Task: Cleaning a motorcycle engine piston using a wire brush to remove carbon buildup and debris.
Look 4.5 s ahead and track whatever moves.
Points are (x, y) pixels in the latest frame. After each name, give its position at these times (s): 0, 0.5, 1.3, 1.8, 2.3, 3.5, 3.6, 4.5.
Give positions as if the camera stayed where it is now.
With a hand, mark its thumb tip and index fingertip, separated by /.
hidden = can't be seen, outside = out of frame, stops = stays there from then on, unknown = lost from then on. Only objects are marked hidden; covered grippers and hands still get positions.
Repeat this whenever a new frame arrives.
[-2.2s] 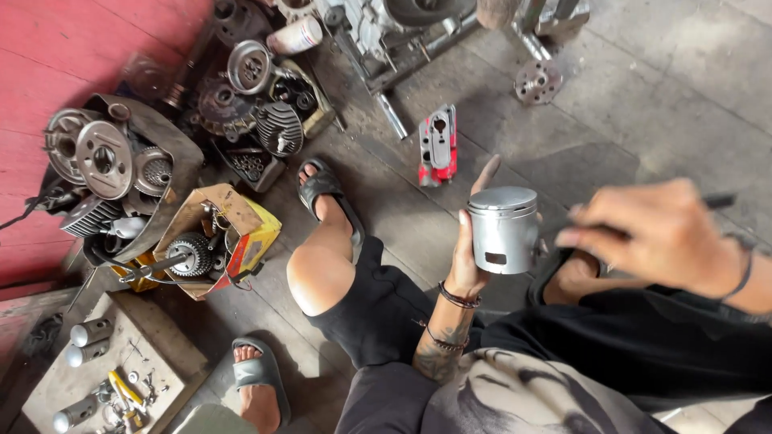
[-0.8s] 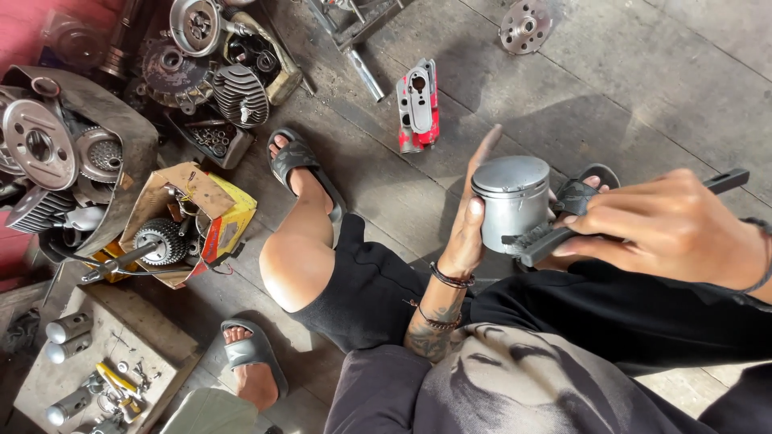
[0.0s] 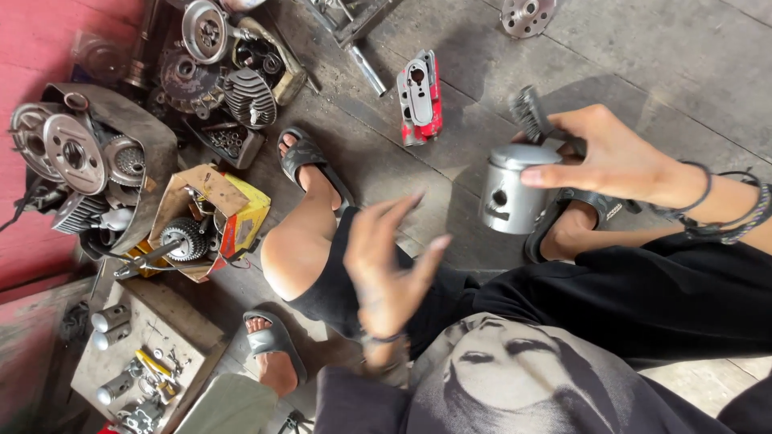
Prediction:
silver engine piston: (519, 189) (544, 171) (545, 194) (523, 178) (523, 190) (504, 174) (504, 171) (496, 178)
black-handled wire brush: (573, 145) (603, 125) (601, 140) (682, 148) (641, 148) (635, 135) (627, 148) (635, 173)
left hand: (450, 238)/(416, 194) (314, 297)/(303, 287) (471, 183)/(538, 133) (492, 191)/(503, 163) (507, 207)/(514, 157) (542, 211)/(459, 132) (542, 206)/(449, 132) (514, 244)/(468, 124)
right hand: (530, 182)/(520, 155) (566, 167)/(549, 131) (568, 207)/(543, 146) (651, 174)/(628, 145) (597, 188)/(602, 176) (581, 166)/(590, 158) (566, 185)/(571, 175) (595, 191)/(597, 183)

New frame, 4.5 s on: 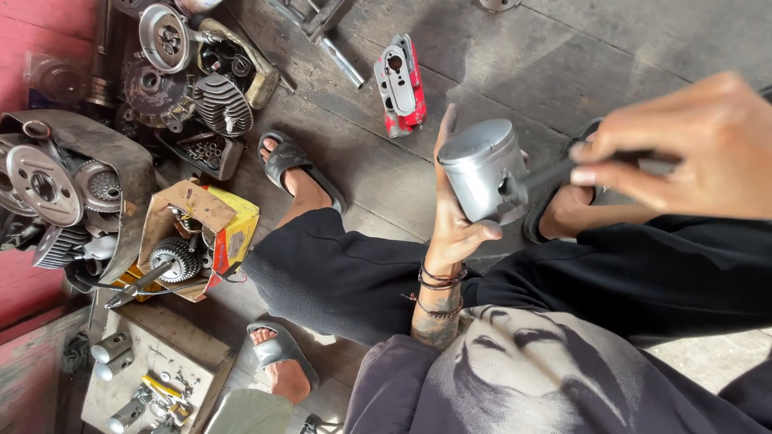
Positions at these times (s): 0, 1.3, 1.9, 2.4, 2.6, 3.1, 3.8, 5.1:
silver engine piston: (484, 170) (478, 171) (478, 173) (475, 177) (483, 167) (491, 190) (491, 189) (482, 203)
black-handled wire brush: (633, 151) (624, 123) (607, 158) (645, 95) (668, 70) (619, 169) (596, 213) (649, 110)
left hand: (509, 242)/(448, 113) (497, 230)/(448, 112) (490, 229)/(456, 112) (466, 232)/(467, 113) (437, 182)/(470, 151) (448, 193)/(471, 112) (451, 177)/(471, 119) (425, 176)/(500, 119)
right hand: (592, 174)/(593, 165) (586, 174)/(584, 157) (562, 212)/(567, 199) (600, 132)/(604, 122) (640, 102)/(636, 69) (576, 177)/(562, 173) (567, 226)/(527, 221) (616, 128)/(610, 99)

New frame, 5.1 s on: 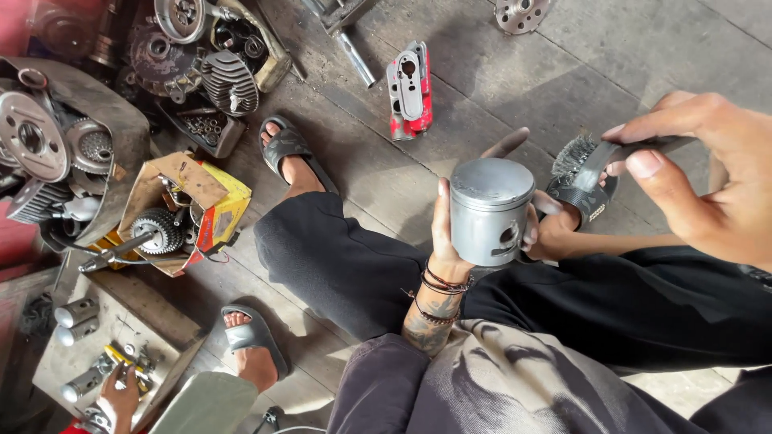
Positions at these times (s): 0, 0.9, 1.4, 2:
silver engine piston: (491, 211) (516, 189) (514, 171) (517, 166)
black-handled wire brush: (669, 142) (656, 124) (667, 116) (647, 139)
left hand: (441, 176)/(520, 132) (508, 217)/(493, 126) (550, 212)/(475, 116) (557, 201)/(471, 118)
right hand: (635, 155)/(634, 127) (567, 196)/(602, 159) (569, 178)/(607, 145) (544, 198)/(590, 170)

